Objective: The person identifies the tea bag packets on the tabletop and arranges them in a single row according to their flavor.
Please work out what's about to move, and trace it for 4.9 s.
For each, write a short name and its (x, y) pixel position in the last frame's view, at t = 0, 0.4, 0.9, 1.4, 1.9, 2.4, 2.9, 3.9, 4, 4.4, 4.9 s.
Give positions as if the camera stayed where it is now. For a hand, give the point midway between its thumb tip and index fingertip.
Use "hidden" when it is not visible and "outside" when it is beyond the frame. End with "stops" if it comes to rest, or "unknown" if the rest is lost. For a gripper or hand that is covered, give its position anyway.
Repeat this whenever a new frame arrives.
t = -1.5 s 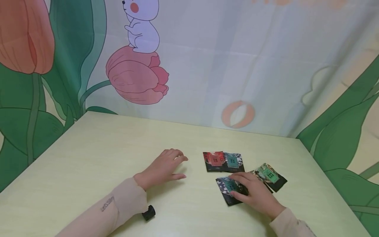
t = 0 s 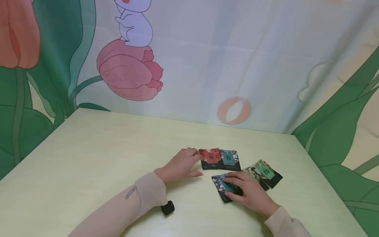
red tea bag packet: (211, 159) (211, 159) (212, 159) (212, 159) (211, 160) (209, 161) (206, 161) (199, 166) (199, 166) (195, 168) (191, 169)
left hand: (202, 163) (206, 161) (211, 161) (209, 161) (207, 160) (206, 160) (203, 162) (196, 166) (196, 166) (193, 168) (189, 169)

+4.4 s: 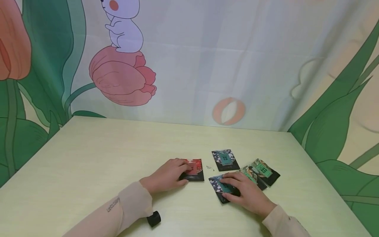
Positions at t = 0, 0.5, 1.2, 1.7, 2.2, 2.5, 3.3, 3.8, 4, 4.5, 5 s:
red tea bag packet: (192, 170) (188, 172) (180, 174) (175, 177) (171, 180) (169, 182) (165, 187) stops
blue floral tea bag packet: (224, 188) (224, 188) (225, 188) (224, 188) (224, 188) (224, 188) (224, 188) (223, 187) (224, 187) (222, 186) (217, 185)
left hand: (190, 170) (185, 172) (179, 175) (173, 178) (169, 182) (168, 184) (163, 187) stops
right hand: (218, 182) (218, 182) (218, 181) (217, 181) (218, 181) (218, 181) (218, 181) (217, 181) (217, 181) (215, 179) (211, 178)

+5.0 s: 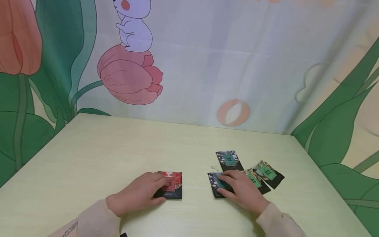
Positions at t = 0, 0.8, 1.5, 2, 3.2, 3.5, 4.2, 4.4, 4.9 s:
blue floral tea bag packet: (221, 185) (216, 185) (209, 185) (205, 185) (195, 185) stops
right hand: (215, 178) (210, 177) (204, 178) (200, 178) (190, 179) (190, 179) (204, 168) (209, 164) (220, 160)

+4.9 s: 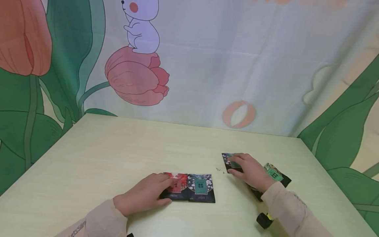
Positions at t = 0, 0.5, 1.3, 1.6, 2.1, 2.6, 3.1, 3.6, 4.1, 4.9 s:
blue floral tea bag packet: (234, 163) (234, 163) (231, 163) (230, 163) (227, 165) (225, 170) (225, 174) (225, 178) (225, 182) (226, 188)
right hand: (225, 161) (227, 161) (224, 161) (222, 162) (221, 163) (219, 167) (219, 172) (219, 176) (219, 179) (219, 185)

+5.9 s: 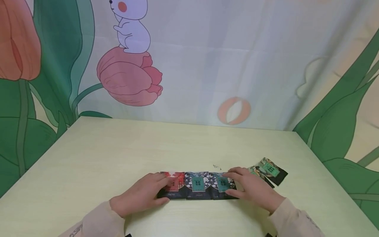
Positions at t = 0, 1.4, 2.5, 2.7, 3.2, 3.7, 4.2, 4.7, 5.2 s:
green tea bag packet: (256, 175) (255, 181) (253, 181) (253, 181) (252, 182) (249, 183) (247, 184) stops
right hand: (222, 178) (245, 173) (244, 175) (243, 175) (243, 175) (240, 176) (238, 177) stops

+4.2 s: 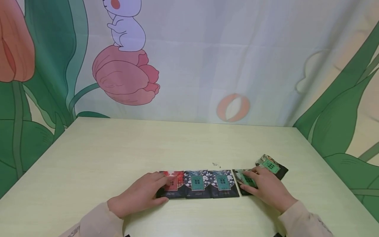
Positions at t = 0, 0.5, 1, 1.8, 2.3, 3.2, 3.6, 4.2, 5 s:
right hand: (238, 174) (236, 175) (237, 174) (237, 175) (242, 170) (256, 161) stops

